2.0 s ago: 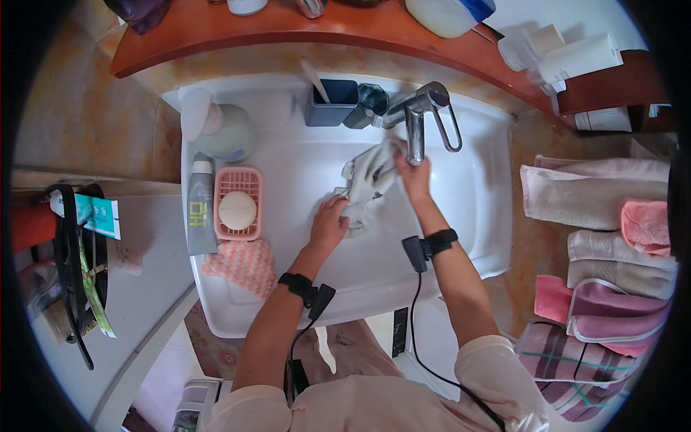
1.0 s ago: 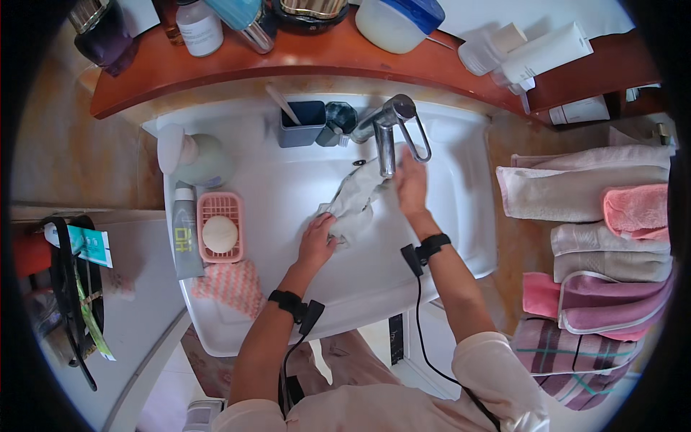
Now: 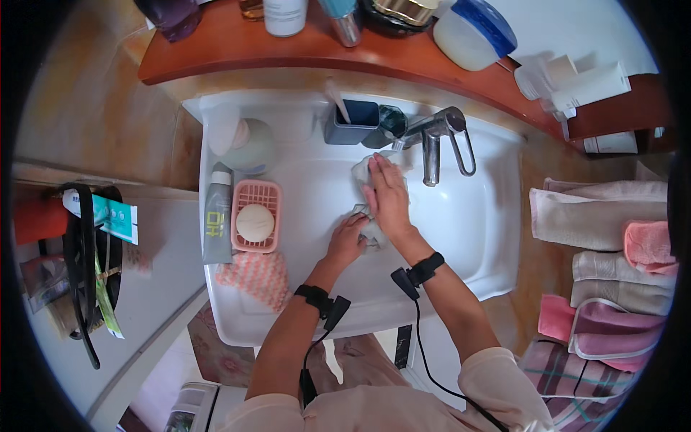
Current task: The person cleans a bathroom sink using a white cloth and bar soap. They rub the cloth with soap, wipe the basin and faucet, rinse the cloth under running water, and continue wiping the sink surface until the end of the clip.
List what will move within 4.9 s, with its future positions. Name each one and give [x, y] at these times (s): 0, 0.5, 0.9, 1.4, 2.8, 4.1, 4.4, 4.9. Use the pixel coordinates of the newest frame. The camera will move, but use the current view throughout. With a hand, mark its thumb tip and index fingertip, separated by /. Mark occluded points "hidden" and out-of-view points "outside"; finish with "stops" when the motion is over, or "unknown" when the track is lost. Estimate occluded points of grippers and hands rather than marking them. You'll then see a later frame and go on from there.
white cloth: [366, 197] [365, 193] [363, 194] [367, 196] [370, 198] [345, 221] [341, 227] [337, 211]
left hand: [364, 241]/[366, 220] [365, 242]/[367, 220] [365, 241]/[368, 220] [365, 239]/[367, 219] [368, 231]/[369, 219] [344, 209]/[341, 200] [339, 206]/[335, 198] [338, 209]/[329, 194]
right hand: [366, 186]/[368, 160] [366, 185]/[369, 160] [366, 186]/[368, 160] [377, 186]/[378, 161] [322, 173]/[316, 160] [311, 170]/[299, 160] [305, 170]/[291, 162] [329, 173]/[319, 153]

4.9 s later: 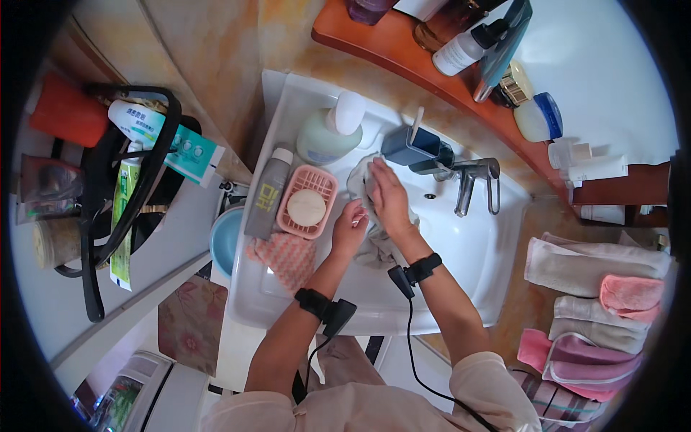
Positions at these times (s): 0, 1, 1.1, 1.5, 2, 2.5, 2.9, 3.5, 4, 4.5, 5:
white cloth: [371, 218] [380, 210] [374, 207] [392, 216] [378, 215] [378, 217] [375, 221] [383, 222] [381, 218] [382, 221] [388, 221]
left hand: [365, 217]/[361, 203] [354, 239]/[351, 225] [356, 241]/[353, 227] [365, 239]/[363, 226] [354, 236]/[353, 222] [362, 224]/[353, 203] [353, 229]/[346, 214] [355, 232]/[351, 219] [362, 233]/[356, 221] [366, 237]/[361, 225] [374, 232]/[370, 220]
right hand: [373, 183]/[370, 163] [395, 203]/[403, 179] [385, 199]/[393, 174] [417, 209]/[427, 186] [385, 209]/[393, 185] [390, 220]/[398, 205] [378, 200]/[378, 204] [406, 200]/[402, 197] [408, 196]/[403, 191] [418, 202]/[414, 199] [405, 207]/[403, 199]

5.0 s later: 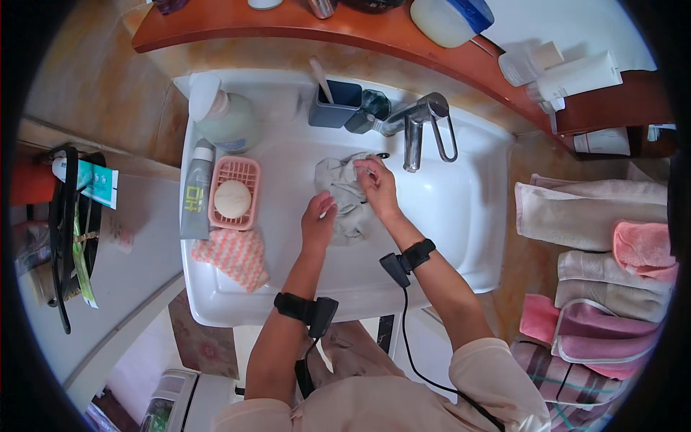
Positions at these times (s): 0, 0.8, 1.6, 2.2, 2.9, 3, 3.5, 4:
left hand: [334, 207]/[328, 195] [323, 216]/[317, 203] [325, 216]/[320, 203] [327, 221]/[322, 209] [330, 227]/[327, 215] [329, 226]/[325, 215] [310, 240]/[305, 227] [308, 245]/[306, 235]
right hand: [360, 173]/[357, 165] [364, 166]/[365, 150] [354, 168]/[350, 145] [373, 162]/[374, 142] [372, 164]/[373, 139] [371, 163]/[372, 139] [342, 172]/[343, 145] [322, 171]/[321, 144]

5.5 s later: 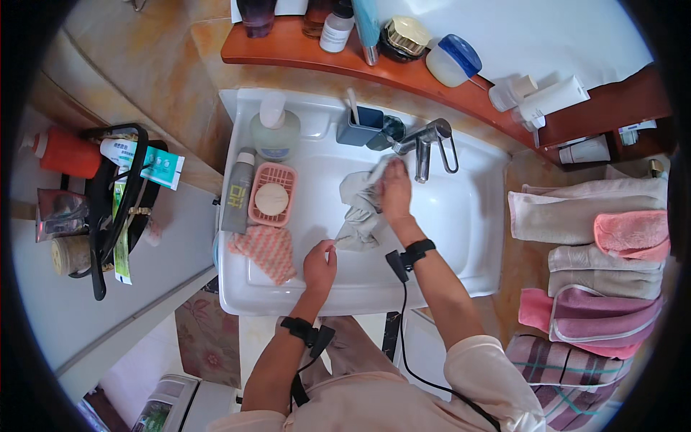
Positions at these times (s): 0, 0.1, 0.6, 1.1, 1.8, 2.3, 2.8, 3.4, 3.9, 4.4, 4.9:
white cloth: [364, 202] [362, 202] [356, 212] [377, 218] [364, 254] [343, 244] [381, 242] [406, 233] [369, 244] [413, 238] [410, 237]
left hand: [332, 248]/[332, 243] [331, 249]/[331, 243] [332, 250]/[327, 236] [359, 221]/[356, 218] [361, 243]/[353, 230] [342, 225]/[339, 221] [355, 230]/[351, 220] [338, 245]/[333, 237] [340, 265]/[335, 257] stops
right hand: [384, 180]/[389, 162] [365, 186]/[369, 165] [369, 195]/[363, 194] [399, 208]/[394, 191] [380, 216]/[371, 219] [345, 254]/[349, 238] [378, 223]/[375, 219] [410, 233]/[416, 214] [372, 261]/[369, 240] [418, 247]/[416, 231] [367, 241]/[364, 226]

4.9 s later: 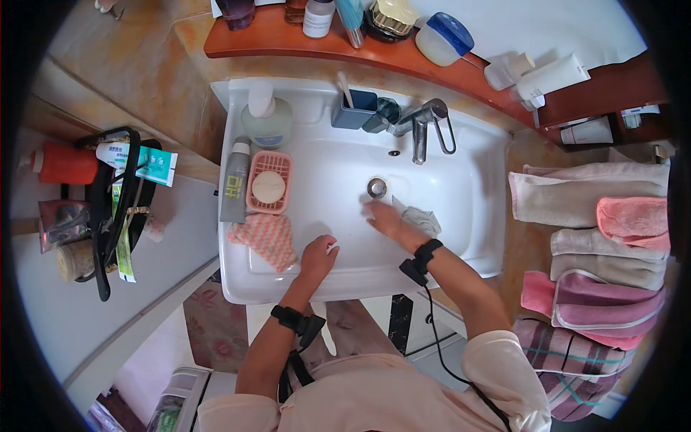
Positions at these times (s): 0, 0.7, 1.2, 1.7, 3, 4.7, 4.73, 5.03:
white cloth: [419, 220] [419, 220] [419, 220] [419, 220] [419, 220] [421, 197] [420, 198] [406, 210]
right hand: [368, 223]/[364, 209] [361, 231]/[362, 226] [354, 230]/[353, 230] [380, 193]/[379, 191] [378, 197]/[374, 192] [439, 202]/[439, 182] [435, 204]/[435, 181] [412, 224]/[411, 204]

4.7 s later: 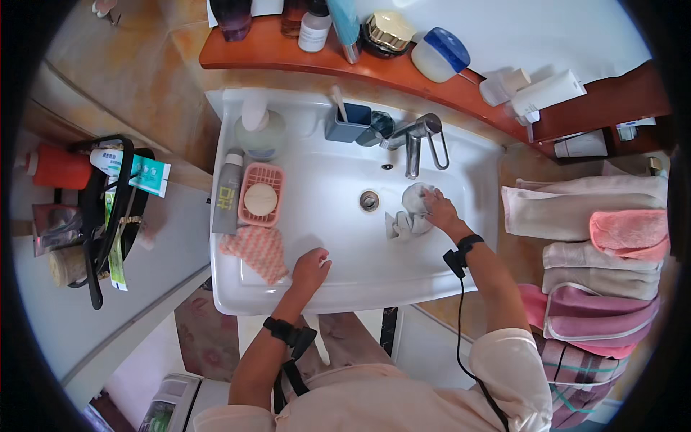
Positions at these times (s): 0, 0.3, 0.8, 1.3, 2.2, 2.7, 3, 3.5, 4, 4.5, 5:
white cloth: [412, 212] [398, 224] [338, 208] [354, 221] [357, 194] [336, 192] [334, 194] [330, 192] [330, 190] [357, 188] [364, 193]
right hand: [427, 217]/[428, 194] [404, 236]/[403, 217] [352, 212]/[345, 190] [366, 228]/[357, 218] [369, 178]/[371, 153] [354, 174]/[353, 149] [354, 177]/[355, 151] [348, 175]/[347, 145] [350, 180]/[351, 149] [378, 179]/[382, 151] [378, 180]/[380, 152]

